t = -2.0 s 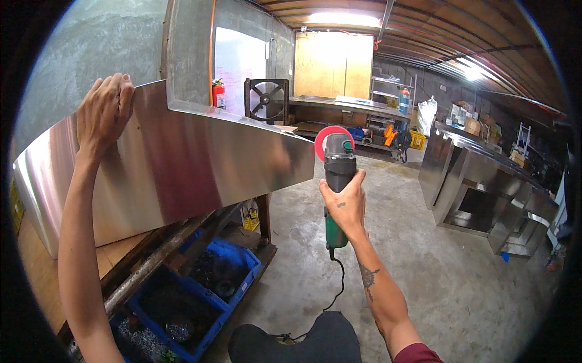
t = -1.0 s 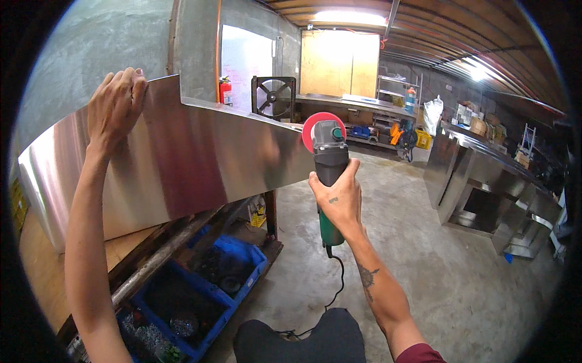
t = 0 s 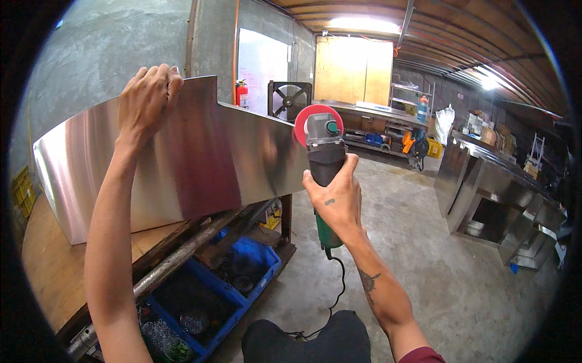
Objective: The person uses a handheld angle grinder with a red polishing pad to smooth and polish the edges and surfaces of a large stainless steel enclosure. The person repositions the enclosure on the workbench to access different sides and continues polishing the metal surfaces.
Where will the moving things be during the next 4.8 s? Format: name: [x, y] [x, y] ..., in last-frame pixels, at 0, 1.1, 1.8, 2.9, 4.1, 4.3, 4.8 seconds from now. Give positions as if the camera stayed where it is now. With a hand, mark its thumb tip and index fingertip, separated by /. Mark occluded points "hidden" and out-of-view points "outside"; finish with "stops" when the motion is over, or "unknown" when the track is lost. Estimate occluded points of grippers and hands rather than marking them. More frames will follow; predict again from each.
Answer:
angle grinder with red pad: [326, 167] [324, 163] [324, 164] [331, 166] [340, 176] [345, 177] [357, 179]
large stainless steel enclosure: [186, 159] [210, 169] [229, 173] [224, 173] [231, 175] stops
left hand: [175, 70]/[163, 81] [206, 74]/[194, 86] [229, 76]/[214, 89] [224, 78]/[210, 91] [223, 82]/[210, 93] [221, 81]/[208, 93] [214, 78]/[200, 90]
right hand: [308, 173]/[338, 158] [305, 171]/[338, 151] [305, 172]/[339, 152] [310, 175]/[344, 157] [320, 182]/[350, 167] [328, 184]/[357, 170] [341, 185]/[368, 173]

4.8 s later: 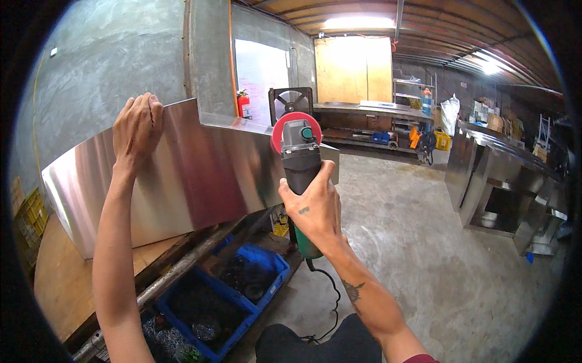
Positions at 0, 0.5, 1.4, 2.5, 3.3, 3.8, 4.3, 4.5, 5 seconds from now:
angle grinder with red pad: [303, 174] [322, 180] [349, 184] [358, 195] [226, 110] [224, 165] [213, 144] [208, 145] [213, 148]
large stainless steel enclosure: [182, 176] [184, 175] [188, 170] [181, 173] [146, 133] stops
left hand: [154, 99]/[149, 109] [153, 100]/[147, 109] [145, 103]/[141, 109] [161, 106]/[161, 93] [206, 156]/[211, 193] [249, 143]/[235, 181] [229, 119]/[225, 158] [226, 122]/[222, 159] [230, 126]/[226, 167]
right hand: [285, 182]/[317, 167] [307, 186]/[336, 173] [336, 188]/[361, 179] [339, 205]/[361, 190] [204, 128]/[239, 110] [256, 162]/[231, 146] [239, 144]/[220, 133] stops

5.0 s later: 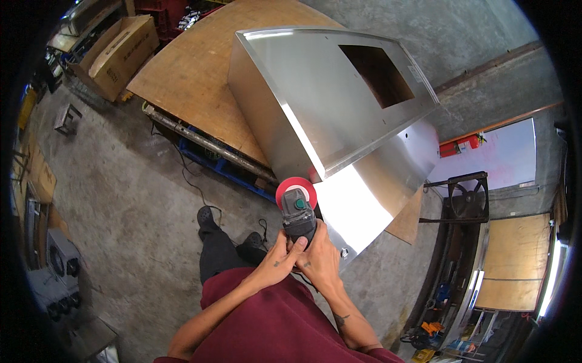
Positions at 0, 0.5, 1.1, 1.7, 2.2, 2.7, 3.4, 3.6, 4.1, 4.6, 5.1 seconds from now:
angle grinder with red pad: [299, 222] [301, 223] [306, 225] [309, 226] [305, 224] [301, 223] [310, 226] [311, 226] [306, 223] [303, 223] [312, 226]
left hand: [302, 240]/[295, 227] [305, 240]/[298, 228] [311, 244]/[299, 226] [314, 246]/[303, 233] [310, 243]/[297, 225] [307, 242]/[294, 225] [315, 245]/[301, 228] [317, 246]/[303, 229] [310, 242]/[297, 227] [309, 240]/[297, 229] [316, 245]/[301, 231]
right hand: [293, 243]/[316, 220] [293, 243]/[319, 219] [300, 245]/[324, 221] [301, 246]/[328, 222] [299, 243]/[323, 220] [297, 242]/[319, 221] [303, 246]/[327, 222] [303, 246]/[329, 222] [301, 243]/[322, 221] [298, 243]/[319, 221] [306, 246]/[328, 222]

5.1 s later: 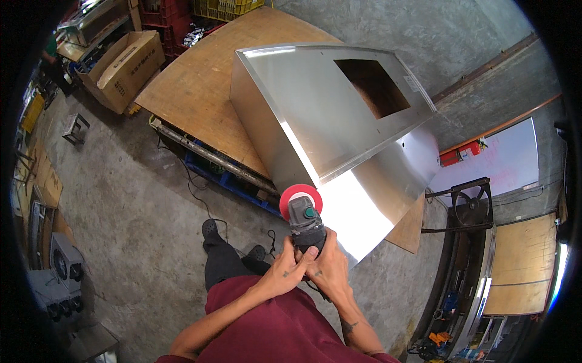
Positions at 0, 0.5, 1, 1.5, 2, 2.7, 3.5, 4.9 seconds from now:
angle grinder with red pad: [308, 232] [305, 233] [303, 235] [359, 264] [356, 267] [347, 232] [315, 241] [292, 223]
large stainless steel enclosure: [332, 139] [332, 139] [332, 139] [332, 139] [349, 149] stops
left hand: [312, 250]/[299, 238] [310, 248]/[299, 239] [308, 255]/[297, 242] [295, 191]/[299, 168] [305, 172]/[308, 162] [320, 276]/[308, 241] outside [307, 107]/[290, 111]
right hand: [302, 251]/[324, 229] [299, 251]/[322, 230] [296, 255]/[320, 233] [343, 272]/[364, 264] [342, 271]/[362, 265] [338, 233]/[339, 228] [302, 228]/[310, 239] [282, 215]/[287, 229]

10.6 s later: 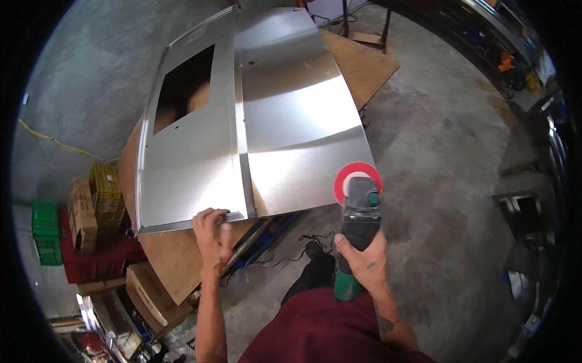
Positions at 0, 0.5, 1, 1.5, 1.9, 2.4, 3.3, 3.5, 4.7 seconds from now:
angle grinder with red pad: [359, 225] [392, 186] [391, 185] [376, 195] [374, 201] [383, 193] [371, 208] [371, 204] [363, 226]
large stainless steel enclosure: [244, 123] [250, 106] [250, 106] [252, 111] [243, 117] [219, 143] [231, 128] [231, 128] [222, 141]
left hand: [225, 224]/[223, 215] [236, 219]/[229, 213] [242, 219]/[228, 211] [220, 224]/[221, 214] [225, 228]/[219, 211] [178, 220]/[176, 209] [393, 286]/[382, 289] [398, 242]/[386, 239] [154, 189]/[157, 197]
right hand: [336, 237]/[352, 224] [377, 201]/[384, 187] [377, 199]/[384, 183] [363, 211]/[371, 194] [361, 218]/[368, 201] [370, 210]/[375, 198] [376, 230]/[369, 210] [374, 224]/[368, 207] [346, 228]/[357, 225]

